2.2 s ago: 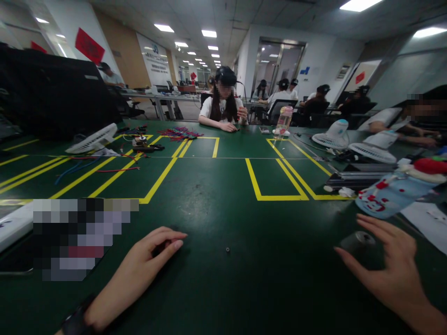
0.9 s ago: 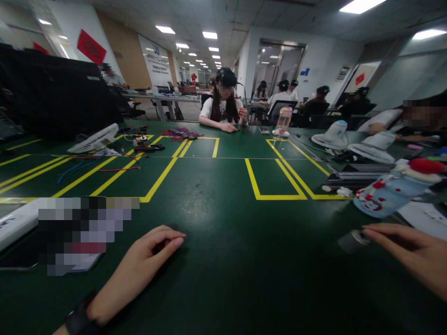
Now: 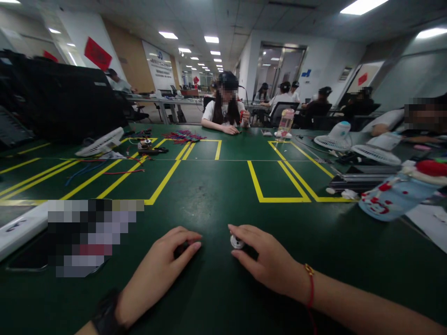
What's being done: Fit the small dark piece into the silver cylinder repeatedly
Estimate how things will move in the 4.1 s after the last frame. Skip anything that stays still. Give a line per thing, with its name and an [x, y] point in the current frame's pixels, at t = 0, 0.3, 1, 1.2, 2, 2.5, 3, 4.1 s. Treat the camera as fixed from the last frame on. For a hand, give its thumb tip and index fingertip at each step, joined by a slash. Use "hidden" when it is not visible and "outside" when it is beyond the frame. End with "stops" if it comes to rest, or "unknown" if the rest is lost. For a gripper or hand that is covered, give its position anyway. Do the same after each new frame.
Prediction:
silver metal cylinder: [237, 243] [239, 243] [334, 238] [360, 244] [357, 247] [357, 247] [362, 247] [242, 241]
left hand: [200, 244]/[206, 238] [241, 236]/[246, 238] [196, 241]/[202, 226] [182, 242]/[188, 230] [188, 246]/[195, 238] [187, 246]/[193, 240] [187, 247]/[193, 243] [236, 230]/[240, 236]
right hand: [236, 256]/[228, 225] [241, 257]/[238, 236] [333, 247]/[338, 228] [362, 254]/[367, 231] [360, 234]/[362, 226] [373, 243]/[373, 236] [372, 251]/[367, 227] [242, 257]/[241, 236]

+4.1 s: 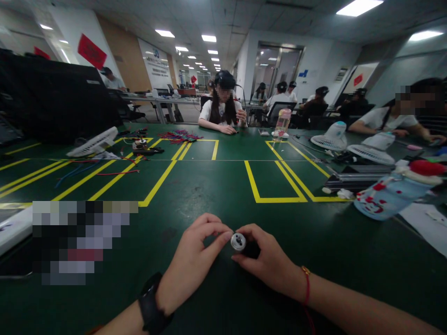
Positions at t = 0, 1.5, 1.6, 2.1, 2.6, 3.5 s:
silver metal cylinder: [238, 243] [363, 250] [363, 250] [363, 250] [363, 250] [236, 244]
left hand: [231, 233]/[236, 239] [186, 248]/[189, 242] [186, 249]/[189, 243] [188, 250]/[190, 245] [186, 251]/[189, 246] [229, 243]/[235, 239]
right hand: [238, 259]/[237, 238] [266, 258]/[259, 240] [244, 259]/[238, 243] [367, 244]/[368, 236] [375, 256]/[371, 233] [237, 263]/[237, 238]

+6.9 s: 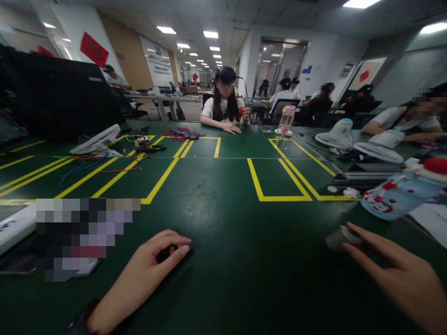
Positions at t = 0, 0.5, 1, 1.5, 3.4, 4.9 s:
silver metal cylinder: [311, 246] [240, 245] [243, 244] [244, 245] [351, 245] [242, 242]
left hand: [188, 248]/[191, 244] [207, 249]/[213, 239] [242, 239]/[247, 240] [232, 252]/[237, 248] [188, 247]/[193, 237] [237, 236]/[243, 236]

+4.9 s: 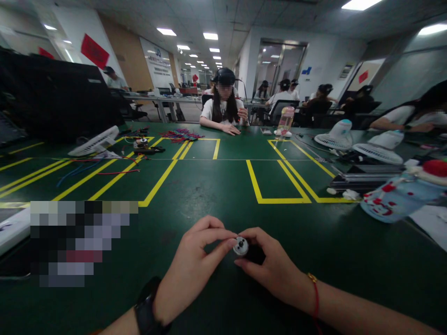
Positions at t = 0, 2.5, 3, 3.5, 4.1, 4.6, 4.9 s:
silver metal cylinder: [240, 247] [358, 252] [268, 247] [237, 249] [242, 247] [357, 250] [357, 251]
left hand: [235, 241]/[241, 241] [181, 254]/[188, 245] [182, 256]/[190, 246] [232, 245]/[239, 244] [228, 252]/[234, 250] [182, 249]/[190, 238] [184, 249]/[191, 239]

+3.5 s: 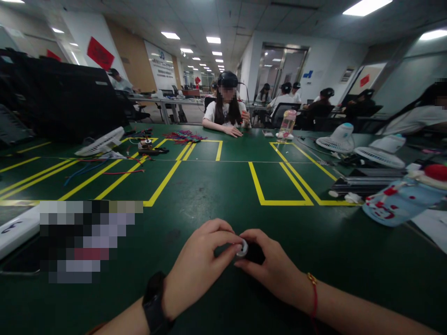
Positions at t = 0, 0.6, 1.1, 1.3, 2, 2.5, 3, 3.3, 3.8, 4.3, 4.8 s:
silver metal cylinder: [242, 248] [247, 246] [359, 252] [359, 251] [359, 251] [359, 251] [357, 253] [259, 246] [241, 242] [248, 244] [356, 247]
left hand: [237, 245]/[243, 244] [232, 251]/[238, 250] [187, 248]/[195, 238] [189, 248]/[196, 238] [192, 248]/[199, 240] [190, 249]/[196, 242] [191, 248]/[198, 242] [194, 246]/[199, 241] [239, 237]/[245, 241] [232, 250]/[238, 241] [183, 251]/[191, 237]
right hand: [241, 265]/[240, 239] [248, 261]/[242, 234] [359, 267]/[357, 237] [305, 265]/[299, 239] unknown

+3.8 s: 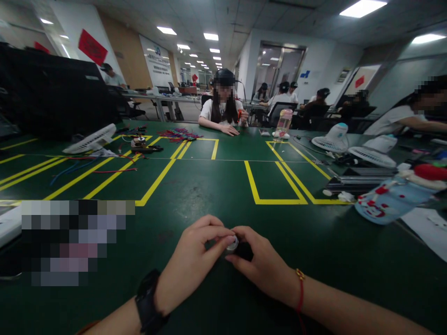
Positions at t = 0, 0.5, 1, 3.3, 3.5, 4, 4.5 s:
silver metal cylinder: [232, 243] [239, 245] [347, 246] [323, 241] [245, 252] [240, 248] [252, 247]
small dark ring piece: [226, 252] [226, 252] [226, 252] hidden hidden [238, 243] [229, 253]
left hand: [231, 237]/[237, 241] [225, 250]/[231, 241] [174, 252]/[183, 237] [181, 252]/[189, 246] [181, 255]/[188, 248] [236, 242]/[241, 244] [220, 252]/[228, 237]
right hand: [233, 260]/[231, 237] [240, 259]/[236, 232] [344, 258]/[346, 229] [328, 253]/[328, 229] [253, 263]/[241, 241] [241, 263]/[241, 230] [255, 259]/[249, 235]

